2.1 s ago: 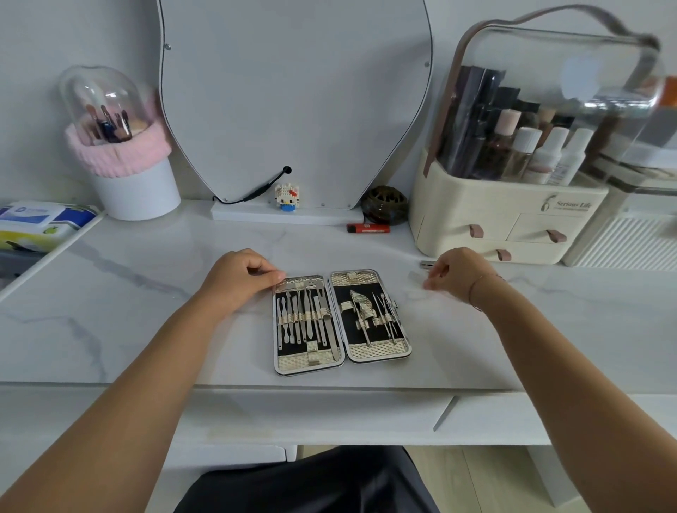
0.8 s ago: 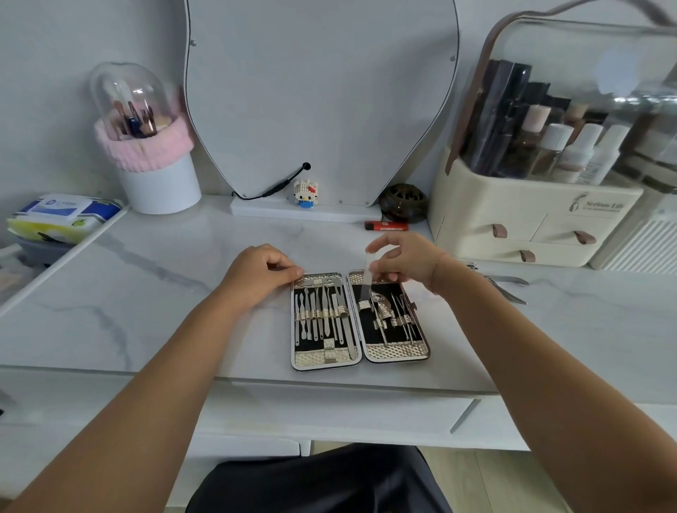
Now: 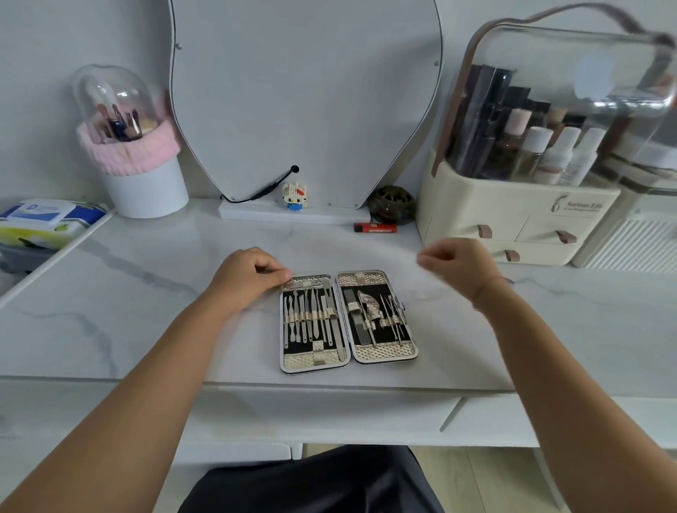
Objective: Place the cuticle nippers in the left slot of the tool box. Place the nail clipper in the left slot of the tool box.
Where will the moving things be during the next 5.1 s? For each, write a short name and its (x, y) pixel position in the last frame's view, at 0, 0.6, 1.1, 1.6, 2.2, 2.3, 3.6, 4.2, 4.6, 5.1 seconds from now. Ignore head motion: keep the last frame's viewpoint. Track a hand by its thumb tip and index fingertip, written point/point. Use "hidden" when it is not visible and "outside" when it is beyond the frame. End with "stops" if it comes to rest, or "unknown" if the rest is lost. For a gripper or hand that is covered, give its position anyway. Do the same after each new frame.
large silver nail clipper: hidden (433, 279) (367, 277) (330, 284) (289, 309) (289, 325) (284, 348) (298, 349) (314, 351) (320, 350)
left hand: (292, 274)/(288, 276) (292, 274)/(288, 275) (349, 268)/(352, 248) (328, 287)/(328, 279) (285, 293)/(288, 280) (284, 307)/(287, 294) (273, 337)/(278, 331) (299, 338)/(299, 326) (321, 355)/(314, 341) (319, 350)/(322, 338)
right hand: (418, 259)/(417, 257) (437, 284)/(445, 289) (368, 279)/(371, 287) (329, 300)/(328, 296) (319, 314)/(320, 323) (316, 323)/(319, 335) (351, 312)/(346, 314) (347, 315)/(344, 315) (346, 316)/(341, 315) (346, 320)/(341, 317)

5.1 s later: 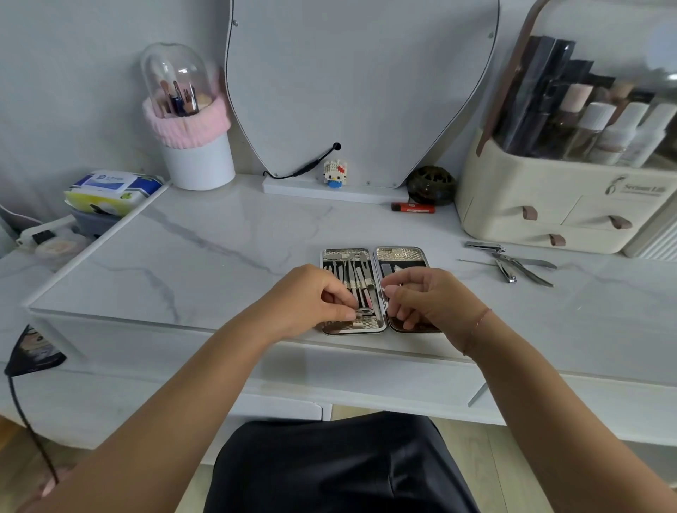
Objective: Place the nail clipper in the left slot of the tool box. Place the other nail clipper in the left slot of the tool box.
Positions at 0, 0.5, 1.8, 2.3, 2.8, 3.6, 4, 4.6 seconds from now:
large silver nail clipper: (360, 313) (360, 315) (345, 311) stops
small silver nail clipper: (505, 272) (505, 272) (371, 252) (365, 259) (376, 265) (389, 320) (382, 320) (368, 318)
left hand: (358, 315)/(360, 305) (354, 316)/(363, 308) (370, 256)/(376, 257) (361, 257)/(373, 274) (352, 262)/(367, 274) (338, 285)/(329, 251) (339, 286)/(330, 252) (336, 294)/(329, 248)
right hand: (384, 290)/(380, 287) (384, 291)/(380, 287) (375, 268)/(389, 257) (368, 263)/(374, 259) (404, 256)/(391, 258) (406, 310)/(401, 312) (399, 307)/(395, 311) (382, 307)/(378, 311)

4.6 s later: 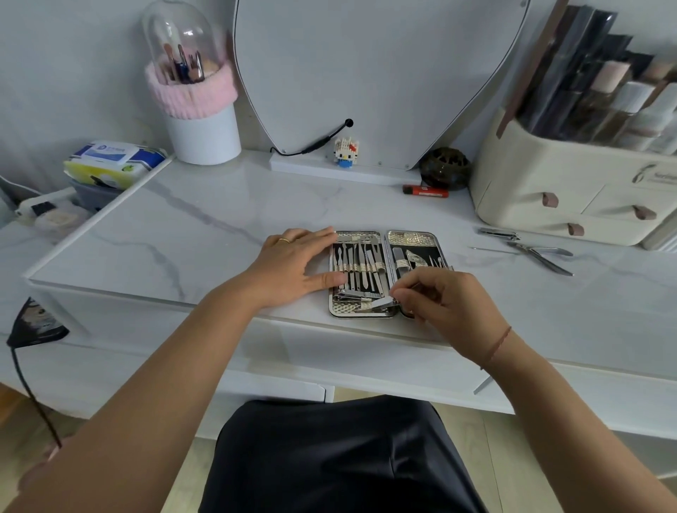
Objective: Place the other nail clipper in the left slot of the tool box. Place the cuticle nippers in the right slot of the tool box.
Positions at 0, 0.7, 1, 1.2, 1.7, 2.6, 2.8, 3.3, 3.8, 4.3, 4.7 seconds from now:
small silver nail clipper: (380, 303) (372, 306) (368, 309) (365, 308) (356, 308) stops
thin metal pick: (494, 251) (494, 251) (494, 251) (494, 251) (494, 251) (494, 251) (494, 251) (494, 251) (490, 249) (478, 253) (464, 243)
right hand: (394, 291)/(390, 295) (393, 296)/(388, 297) (386, 305)/(382, 304) (377, 299)/(376, 301) (367, 302)/(362, 295) (365, 306)/(362, 290) (364, 305)/(365, 291) (366, 304)/(364, 300) (494, 253)/(495, 245) (487, 248)/(491, 261) (462, 245)/(457, 222)

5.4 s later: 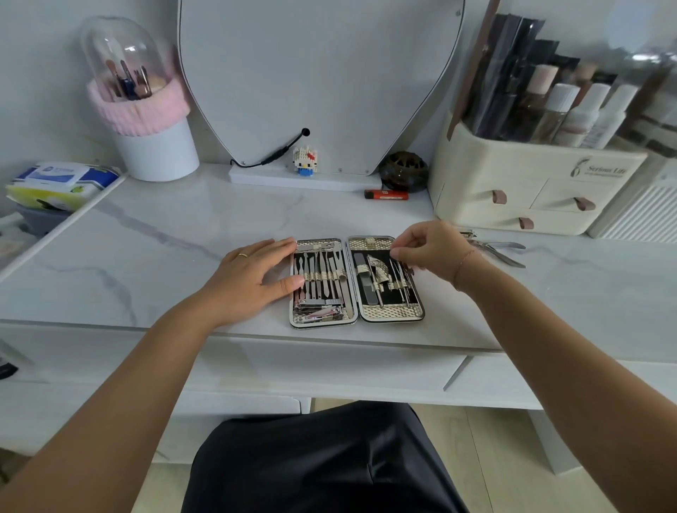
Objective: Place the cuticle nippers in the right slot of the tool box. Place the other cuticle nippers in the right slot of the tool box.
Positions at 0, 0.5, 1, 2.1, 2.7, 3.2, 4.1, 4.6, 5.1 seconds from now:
slanted silver nail clipper: (467, 234) (467, 234) (467, 234) (366, 212) (376, 212) (388, 219) (394, 237) (383, 237) (370, 241)
left hand: (301, 277)/(298, 238) (300, 277)/(299, 239) (301, 276)/(298, 239) (361, 207)/(367, 209) (354, 212)/(355, 207) (368, 219)/(371, 212) (364, 247)/(359, 228) stops
right hand: (392, 254)/(393, 253) (417, 250)/(409, 244) (497, 257)/(501, 258) (370, 226)/(371, 223) (392, 204)/(386, 202) (410, 203)/(397, 212) (422, 222)/(409, 227) (403, 224)/(396, 232) (382, 236)/(379, 234)

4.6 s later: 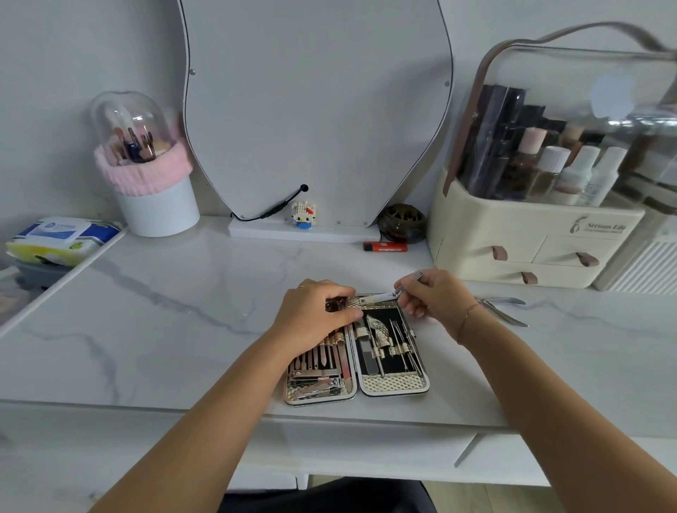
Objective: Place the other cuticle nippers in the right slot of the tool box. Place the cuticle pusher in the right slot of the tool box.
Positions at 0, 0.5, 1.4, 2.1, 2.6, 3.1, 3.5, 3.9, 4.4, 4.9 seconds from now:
slanted silver nail clipper: (382, 297) (369, 302) stops
silver cuticle nippers: (499, 307) (499, 307) (495, 304) (408, 301) (405, 306) (396, 314) (389, 318) (386, 320) (379, 334) (380, 334)
left hand: (362, 306)/(356, 286) (363, 307)/(357, 287) (364, 298)/(361, 288) (385, 317)/(372, 311) (385, 311)/(380, 313) (383, 311)/(381, 310) (381, 310)/(379, 311) (380, 307)/(379, 306) (329, 299)/(327, 283) (330, 299)/(328, 286)
right hand: (403, 281)/(395, 290) (381, 295)/(378, 292) (502, 318)/(505, 317) (424, 286)/(422, 290) (433, 276)/(431, 287) (396, 279)/(400, 297) (387, 295)/(389, 304) (388, 303)/(384, 302) (376, 317)/(383, 320) (375, 320)/(381, 320)

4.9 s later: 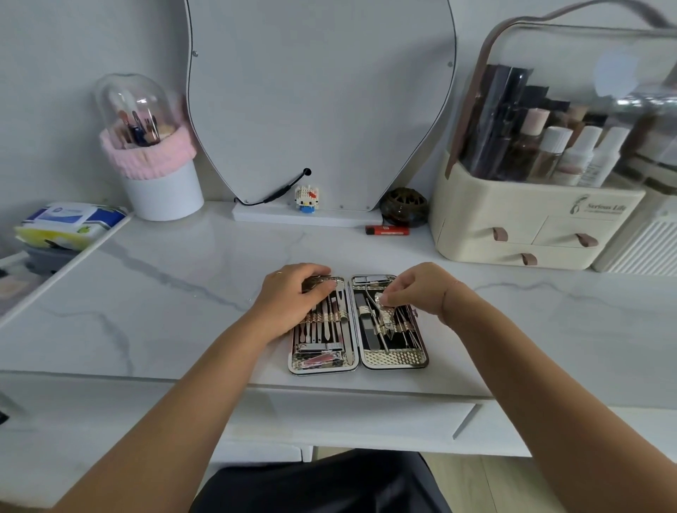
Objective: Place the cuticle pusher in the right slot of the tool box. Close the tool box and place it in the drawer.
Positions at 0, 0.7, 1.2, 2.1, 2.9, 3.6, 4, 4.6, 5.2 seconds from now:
manicure tool case: (357, 324) (356, 322) (353, 323) (390, 313) (369, 318) (367, 319) (380, 324) (362, 328) (362, 328)
white vanity drawer: (592, 432) (592, 432) (592, 432) (592, 432) (592, 432) (592, 432) (592, 432) outside outside
left hand: (334, 278)/(331, 266) (334, 280)/(331, 267) (301, 283)/(304, 284) (388, 322)/(414, 293) (356, 330)/(375, 298) (351, 330)/(367, 298) (387, 349)/(386, 302) (525, 428)/(517, 355) (565, 449)/(514, 352)
right hand: (377, 299)/(383, 299) (379, 299)/(384, 294) (417, 304)/(416, 297) (438, 313)/(445, 292) (384, 335)/(381, 292) (382, 334)/(379, 296) (437, 330)/(443, 302) (569, 435)/(554, 431) (623, 473)/(570, 469)

